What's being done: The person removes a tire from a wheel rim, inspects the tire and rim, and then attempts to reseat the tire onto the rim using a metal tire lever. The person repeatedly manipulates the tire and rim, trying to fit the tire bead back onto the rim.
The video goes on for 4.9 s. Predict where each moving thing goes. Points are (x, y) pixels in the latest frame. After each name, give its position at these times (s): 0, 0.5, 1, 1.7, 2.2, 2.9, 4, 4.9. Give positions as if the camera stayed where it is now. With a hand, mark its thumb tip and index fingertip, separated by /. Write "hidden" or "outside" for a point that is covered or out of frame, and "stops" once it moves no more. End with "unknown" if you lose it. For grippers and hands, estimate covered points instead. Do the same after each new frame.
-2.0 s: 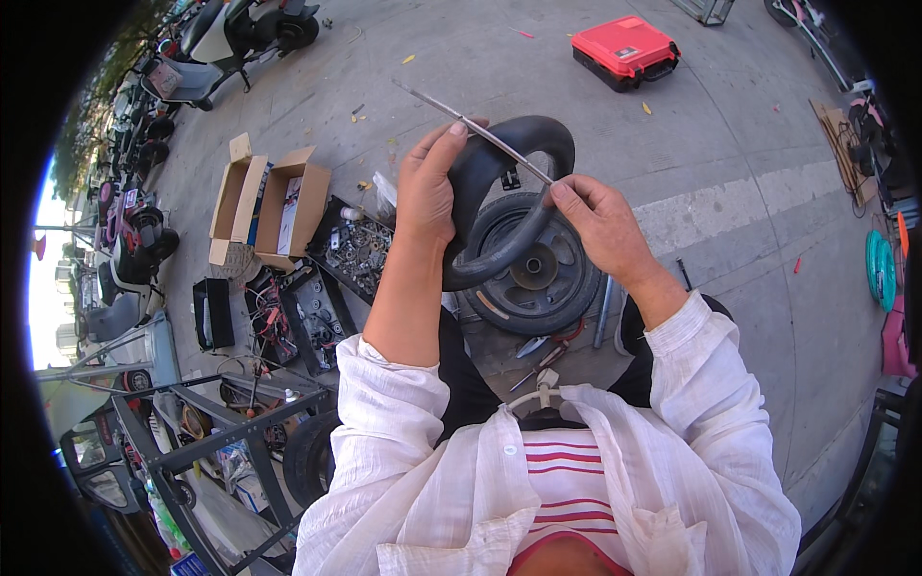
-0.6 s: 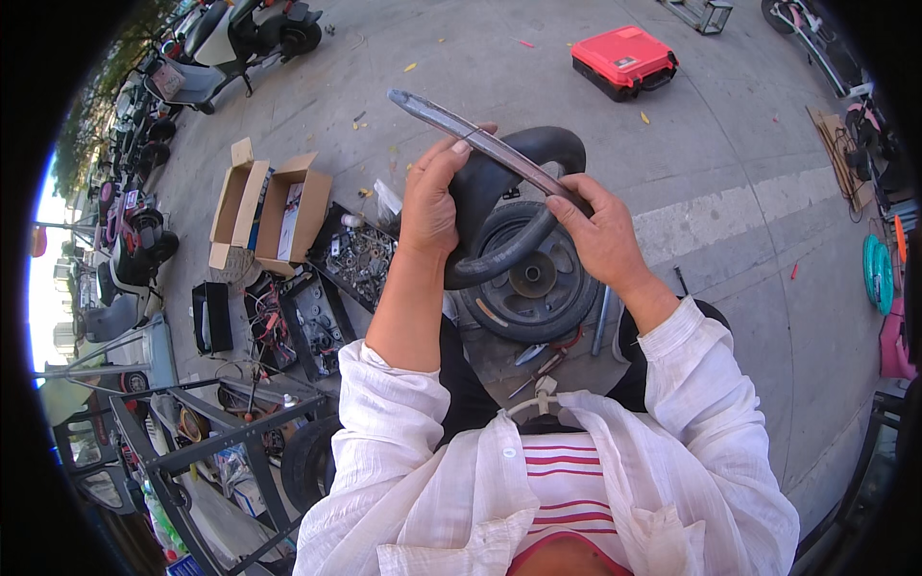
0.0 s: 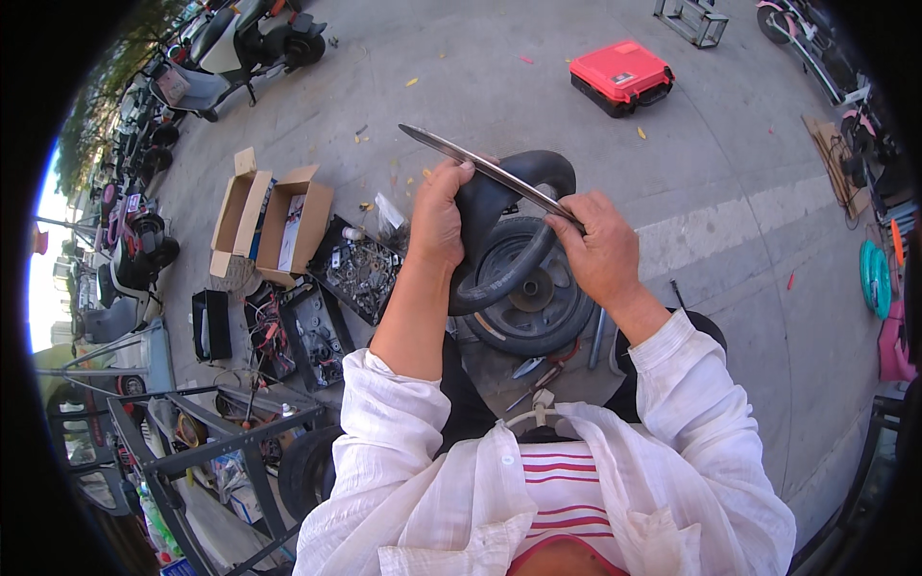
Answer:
black rubber inner tube: (507, 228) (510, 228) (512, 242) (506, 223) (537, 201) (582, 184) (591, 192) (593, 204)
flat metal tire lever: (493, 173) (492, 168) (522, 168) (657, 188) (713, 195) stops
left hand: (467, 166)/(490, 161) (473, 171)/(485, 162) (479, 176)/(492, 162) (473, 185)/(479, 157) (469, 187)/(479, 147) (560, 227)/(531, 168) (488, 192)/(503, 202) (478, 170)/(501, 215)
right hand: (554, 217)/(564, 212) (554, 218)/(563, 215) (552, 227)/(555, 236) (652, 193)/(643, 186) (616, 136)/(577, 159) (633, 135)/(605, 131) (682, 125)/(653, 120) (667, 120)/(634, 135)

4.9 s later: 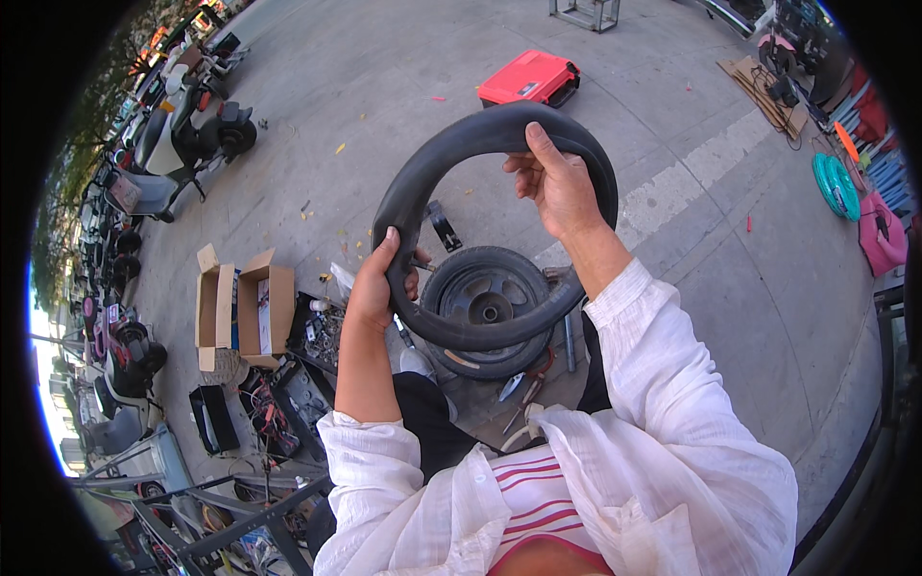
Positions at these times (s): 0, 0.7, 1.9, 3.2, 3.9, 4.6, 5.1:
black rubber inner tube: (496, 225) (481, 215) (483, 232) (485, 213) (489, 226) (446, 222) (404, 220)
left hand: (390, 226)/(424, 259) (401, 233)/(425, 244) (420, 252)/(428, 243) (431, 245)/(418, 238) (412, 238)/(424, 259) (343, 228)/(379, 246) (314, 239)/(346, 247)
right hand: (536, 126)/(514, 150) (548, 126)/(512, 144) (471, 211)/(455, 176) (537, 137)/(515, 133) (514, 152)/(508, 148) (484, 184)/(469, 198) (488, 186)/(474, 197)

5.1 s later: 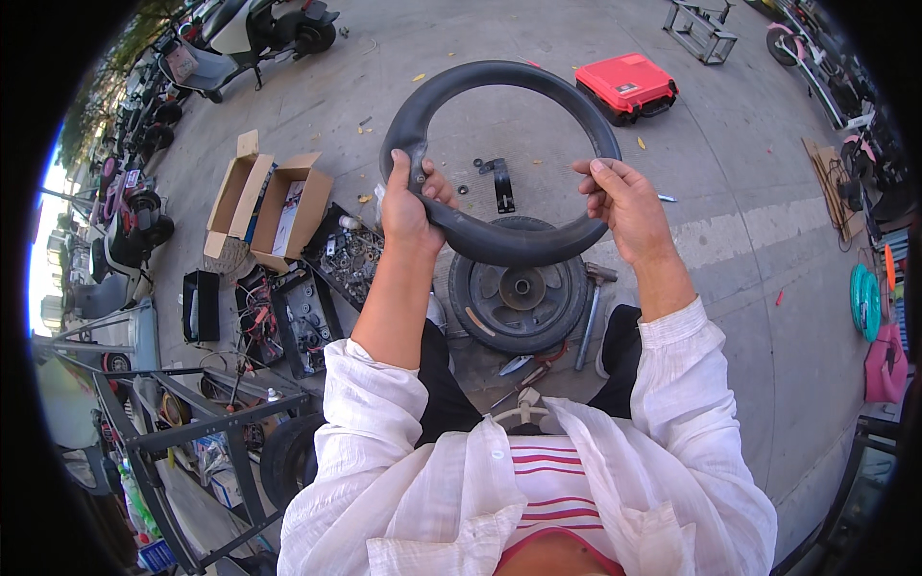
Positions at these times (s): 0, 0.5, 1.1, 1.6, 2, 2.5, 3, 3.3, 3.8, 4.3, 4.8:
black rubber inner tube: (501, 163) (501, 156) (488, 148) (503, 164) (488, 164) (555, 245) (679, 222) (684, 236) (665, 215) (673, 238) (668, 264)
scooter wheel with black tire: (519, 285) (519, 285) (519, 285) (519, 285) (519, 285) (519, 285) (519, 285) (519, 285) (524, 280) (549, 257) (532, 279)
left hand: (394, 148)/(426, 168) (385, 148)/(421, 169) (355, 149)/(385, 177) (339, 154)/(382, 185) (402, 159)/(403, 181) (552, 261)/(549, 219) (446, 245)/(437, 253) (450, 275)/(434, 284) (467, 276)/(468, 286) (508, 244)/(490, 236) (485, 275)/(446, 248)
right hand: (598, 163)/(578, 168) (596, 166)/(578, 173) (652, 154)/(649, 156) (635, 149)/(626, 148) (638, 154)/(642, 153) (543, 220)/(531, 215) (713, 187)/(711, 187) (722, 196)/(715, 199) (710, 194)/(698, 196) (697, 188)/(685, 190) (683, 206)/(672, 214)

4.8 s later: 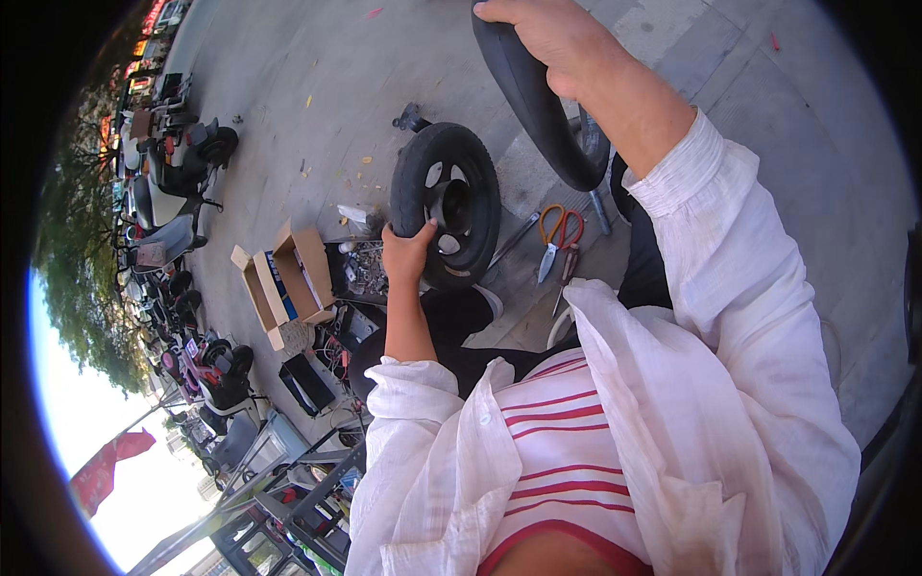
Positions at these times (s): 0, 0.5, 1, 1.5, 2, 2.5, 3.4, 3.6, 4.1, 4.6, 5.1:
black rubber inner tube: (536, 94) (508, 103) (491, 131) (543, 163) (511, 193) (480, 218) (489, 223) (487, 224) (521, 229) (490, 228) (482, 225)
scooter wheel with black tire: (445, 206) (446, 213) (439, 223) (422, 236) (425, 237) (441, 234) (445, 227) (440, 229) (433, 230) (427, 230) (420, 225)
left hand: (432, 222)/(394, 222) (424, 228)/(406, 235) (443, 242)/(431, 244) (442, 230)/(433, 239) (434, 221)/(423, 233) (433, 218)/(421, 236) (438, 218)/(422, 233) (439, 220)/(420, 236) (451, 226)/(435, 230) stops
right hand: (487, 29)/(488, 46) (451, 67)/(455, 77) (462, 153)/(482, 91) (540, 149)/(538, 108) (527, 221)/(534, 199) (510, 259)/(525, 241) (513, 262)/(527, 242) (512, 263)/(526, 244) (530, 223)/(548, 215) (472, 212)/(472, 210) (465, 218)/(472, 210)

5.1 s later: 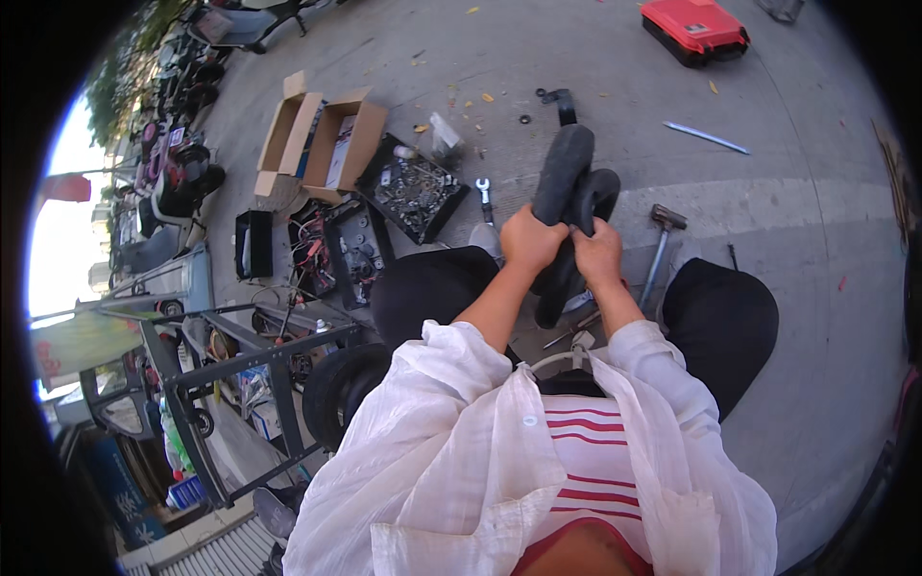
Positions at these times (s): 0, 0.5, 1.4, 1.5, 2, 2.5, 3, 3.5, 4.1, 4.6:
black rubber inner tube: (579, 242) (588, 219) (613, 213) (612, 215) (586, 249) (582, 250) (584, 245) (615, 243) (636, 246) (624, 245)
scooter wheel with black tire: (559, 204) (558, 226) (569, 230) (568, 233) (569, 215) (565, 214) (561, 207) stops
left hand: (560, 226)/(539, 218) (568, 229)/(546, 220) (582, 247)/(555, 219) (582, 250)/(554, 220) (575, 248)/(546, 221) (575, 243)/(544, 218) (574, 219)/(542, 194) (503, 171)/(522, 175) (512, 169)/(532, 177) (504, 173)/(530, 181)
right hand: (573, 225)/(579, 223) (574, 222)/(575, 215) (584, 229)/(582, 217) (581, 232)/(579, 219) (569, 235)/(570, 224) (566, 237)/(565, 235) (675, 170)/(684, 165) (629, 237)/(641, 228) (652, 226)/(668, 223) (641, 217)/(658, 217)

